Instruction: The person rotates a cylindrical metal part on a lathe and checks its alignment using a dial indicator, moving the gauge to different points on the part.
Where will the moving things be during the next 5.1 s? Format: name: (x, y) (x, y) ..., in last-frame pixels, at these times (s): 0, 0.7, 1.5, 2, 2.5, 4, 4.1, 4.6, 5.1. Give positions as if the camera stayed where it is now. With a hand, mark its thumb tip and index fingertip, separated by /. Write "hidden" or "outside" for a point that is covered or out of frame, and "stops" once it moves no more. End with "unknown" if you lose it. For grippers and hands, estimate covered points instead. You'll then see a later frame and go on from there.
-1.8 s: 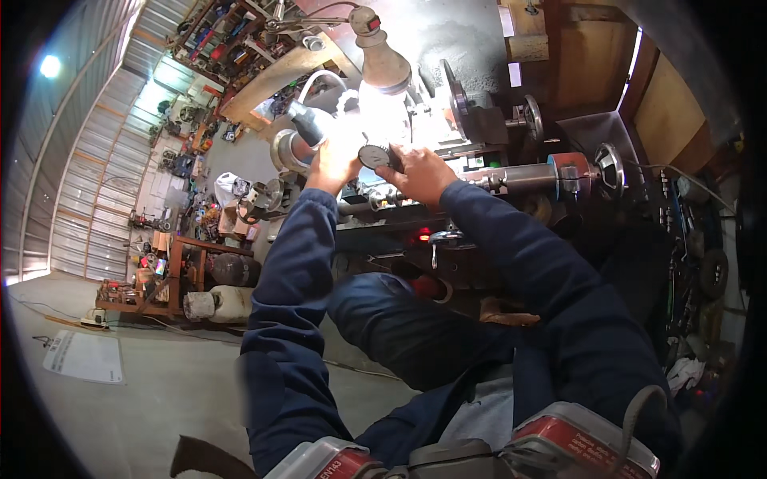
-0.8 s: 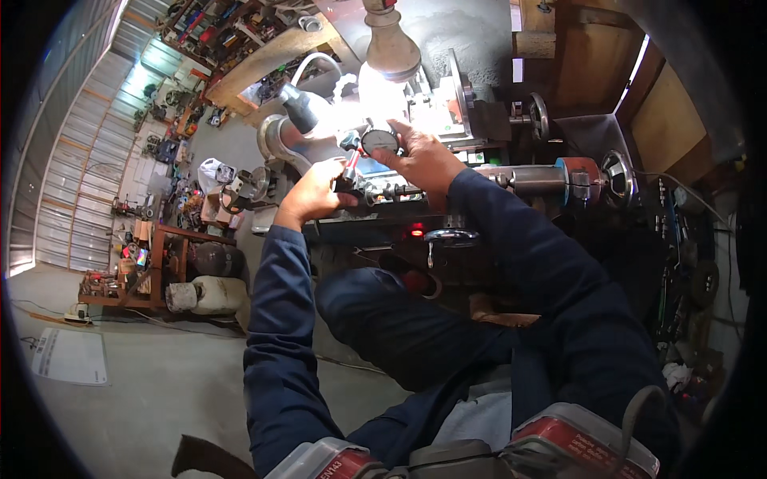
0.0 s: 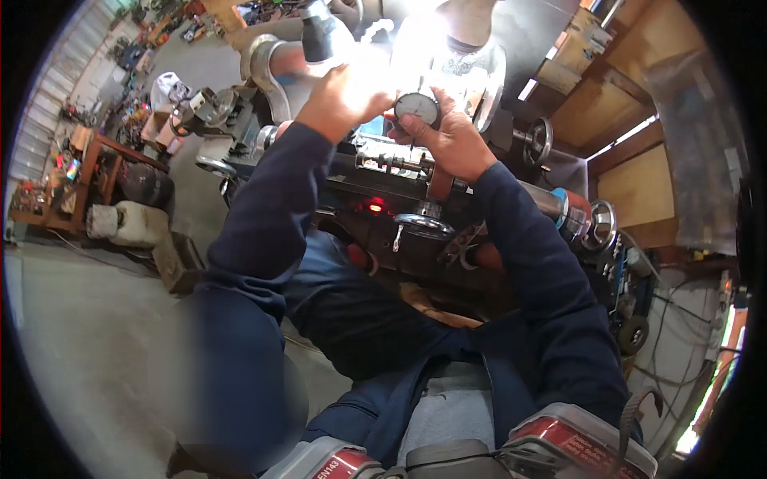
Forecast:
left hand: (385, 90)/(394, 64) (382, 98)/(391, 84) (377, 93)/(379, 78) (378, 92)/(378, 80) (377, 89)/(377, 78) (347, 114)/(349, 127) stops
right hand: (405, 120)/(415, 88) (405, 118)/(405, 99) (400, 116)/(393, 121) (396, 116)/(394, 115) (394, 114)/(390, 119) (413, 121)/(426, 97) (416, 119)/(425, 95) (471, 145)/(504, 99) (611, 237)/(616, 224)

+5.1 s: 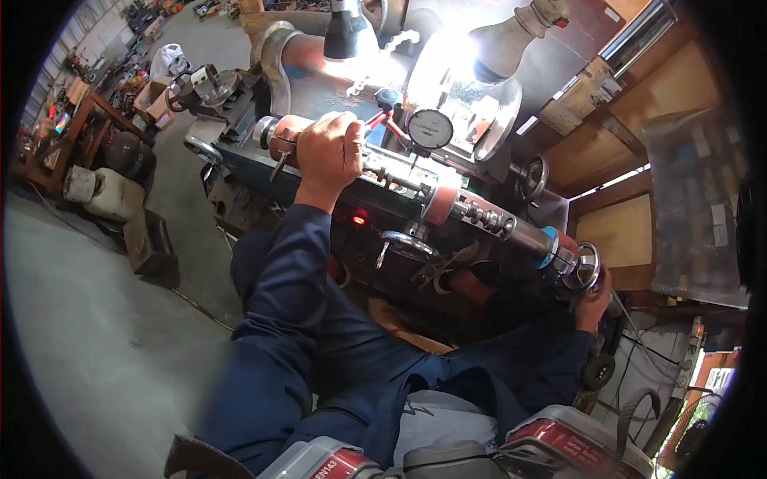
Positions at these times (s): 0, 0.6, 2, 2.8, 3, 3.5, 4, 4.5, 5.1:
chrome spindle handwheel: (584, 268) (584, 270) (583, 267) (583, 267) (583, 267) (575, 258) stops
thin metal scriber rod: hidden hidden (577, 385) (546, 328) (523, 292) (346, 152) (383, 151) (403, 161) (405, 165)
left hand: (355, 119)/(352, 129) (330, 117)/(337, 116) (266, 174)/(250, 168) (538, 334)/(547, 319) (538, 303)/(548, 292) (367, 146)/(358, 144) (403, 156)/(394, 154) (411, 163)/(403, 159) (421, 171)/(410, 168)
right hand: (590, 278)/(596, 265) (603, 256)/(598, 253) (579, 379)/(579, 380) (588, 322)/(583, 319) (529, 310)/(528, 304) (591, 243)/(590, 233) (574, 226)/(577, 230) (584, 232)/(586, 228) (587, 234)/(587, 226)

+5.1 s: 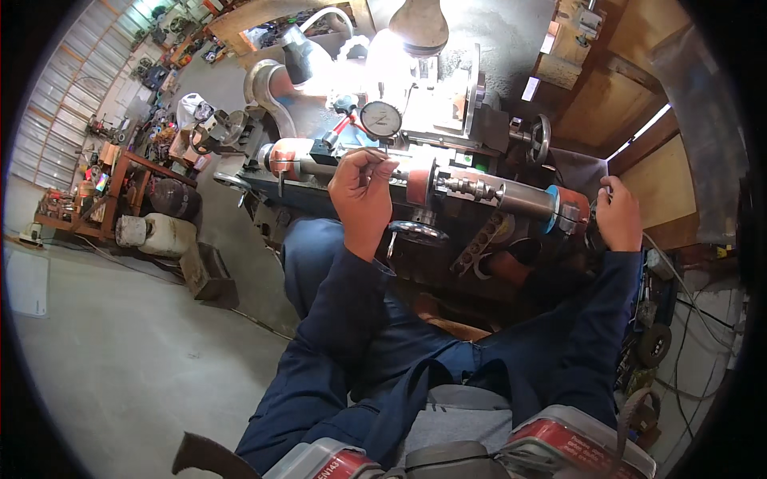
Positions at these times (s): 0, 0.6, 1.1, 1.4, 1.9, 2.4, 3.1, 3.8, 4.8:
thin metal scriber rod: (378, 157) (379, 155) (379, 150) (382, 147) (382, 150) (384, 144) (324, 153) (359, 153) (381, 153)
left hand: (394, 159)/(382, 159) (388, 156)/(389, 153) (378, 163)/(371, 144) (370, 158)/(373, 139) (383, 147)/(387, 137) (381, 140)/(379, 128) (312, 149)/(299, 125) (341, 135)/(353, 133) (365, 145)/(372, 131)
right hand: (605, 187)/(605, 179) (604, 188)/(605, 180) (603, 191)/(605, 181) (603, 192)/(605, 180) (630, 201)/(629, 187) (622, 234)/(619, 233) (600, 217)/(595, 216) (595, 228)/(595, 223) (593, 228)/(595, 220)

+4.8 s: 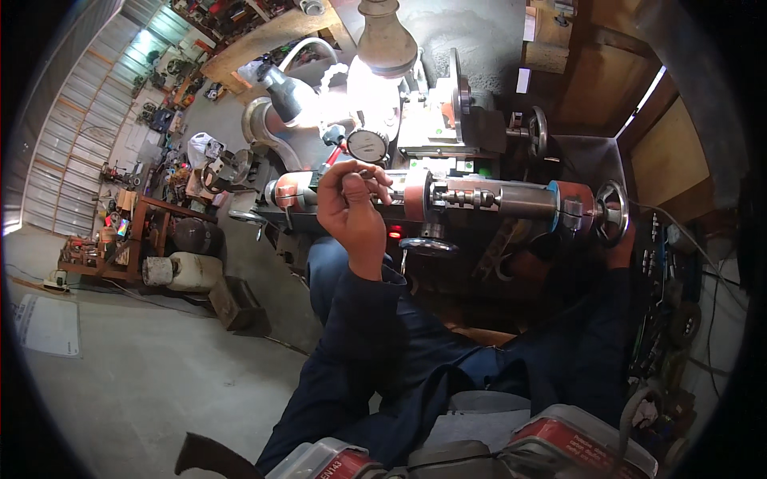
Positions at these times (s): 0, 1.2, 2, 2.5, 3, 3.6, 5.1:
thin metal scriber rod: (369, 181) (369, 182) (337, 211) (416, 249) (499, 294) (487, 289) (381, 190)
left hand: (351, 176)/(358, 161) (363, 168)/(372, 169) (315, 210)/(326, 199) (392, 241)/(400, 232) (503, 295)/(501, 285) (491, 287)/(488, 277) (389, 191)/(384, 188)
right hand: (606, 214)/(607, 206) (606, 211)/(605, 204) (623, 237)/(622, 232) (635, 190)/(630, 190) (613, 189)/(611, 186) (619, 224)/(615, 218) (618, 204)/(625, 183)

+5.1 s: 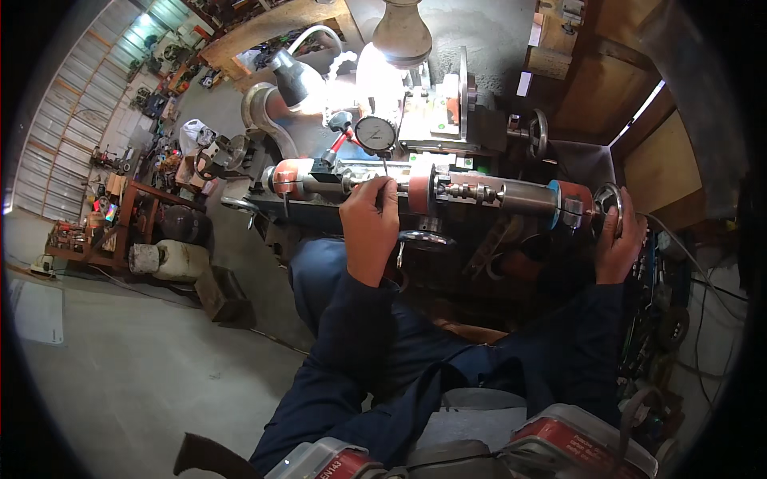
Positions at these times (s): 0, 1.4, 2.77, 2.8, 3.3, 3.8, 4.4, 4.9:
steel camshaft: (401, 187) (406, 187) (401, 187) (401, 188) (401, 187) (399, 184) (445, 188) (393, 183)
thin metal scriber rod: (385, 180) (390, 182) (386, 180) (386, 181) (389, 176) (394, 182) (387, 183) (328, 195)
left hand: (393, 181)/(387, 178) (394, 187)/(389, 185) (391, 178)/(387, 176) (393, 178)/(388, 177) (394, 179)/(393, 175) (393, 180)/(394, 179) (395, 180)/(394, 187) (327, 180)/(330, 181)
right hand: (615, 206)/(623, 187) (622, 216)/(626, 196) (592, 236)/(598, 217) (591, 236)/(597, 218) (589, 230)/(592, 220) (589, 232)/(593, 220) (602, 231)/(612, 204) (620, 237)/(619, 231)

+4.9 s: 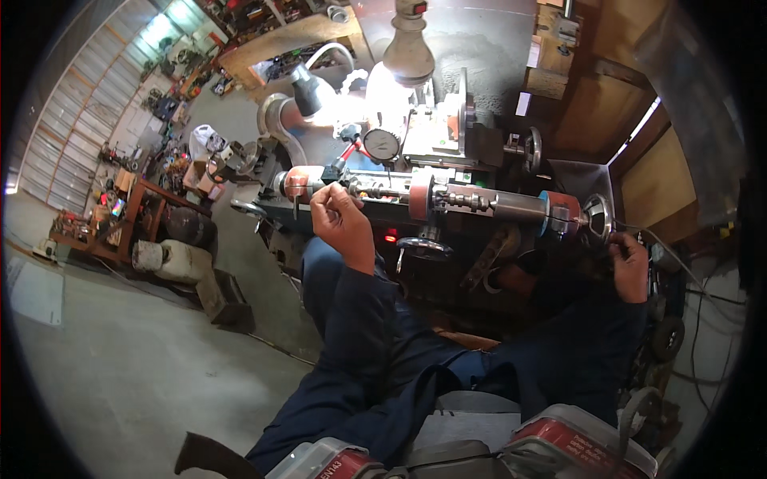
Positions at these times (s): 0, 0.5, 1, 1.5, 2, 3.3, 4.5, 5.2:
steel camshaft: (395, 194) (405, 198) (408, 197) (414, 195) (412, 196) (459, 200) (418, 197) (416, 194)
thin metal scriber rod: (336, 199) (339, 198) (342, 198) (341, 197) (350, 192) (384, 177) (369, 176) (336, 183)
left hand: (336, 185)/(338, 186) (342, 180)/(344, 181) (343, 181)/(344, 180) (342, 180)/(343, 181) (348, 177)/(350, 180) (398, 182)/(395, 195) (378, 184)/(381, 189) (331, 181)/(333, 179)
right hand: (610, 246)/(610, 240) (601, 238)/(602, 229) (617, 197)/(613, 198) (612, 242)/(605, 246) (623, 197)/(616, 201) (602, 225)/(615, 208) (626, 226)/(625, 218) (615, 241)/(612, 240)

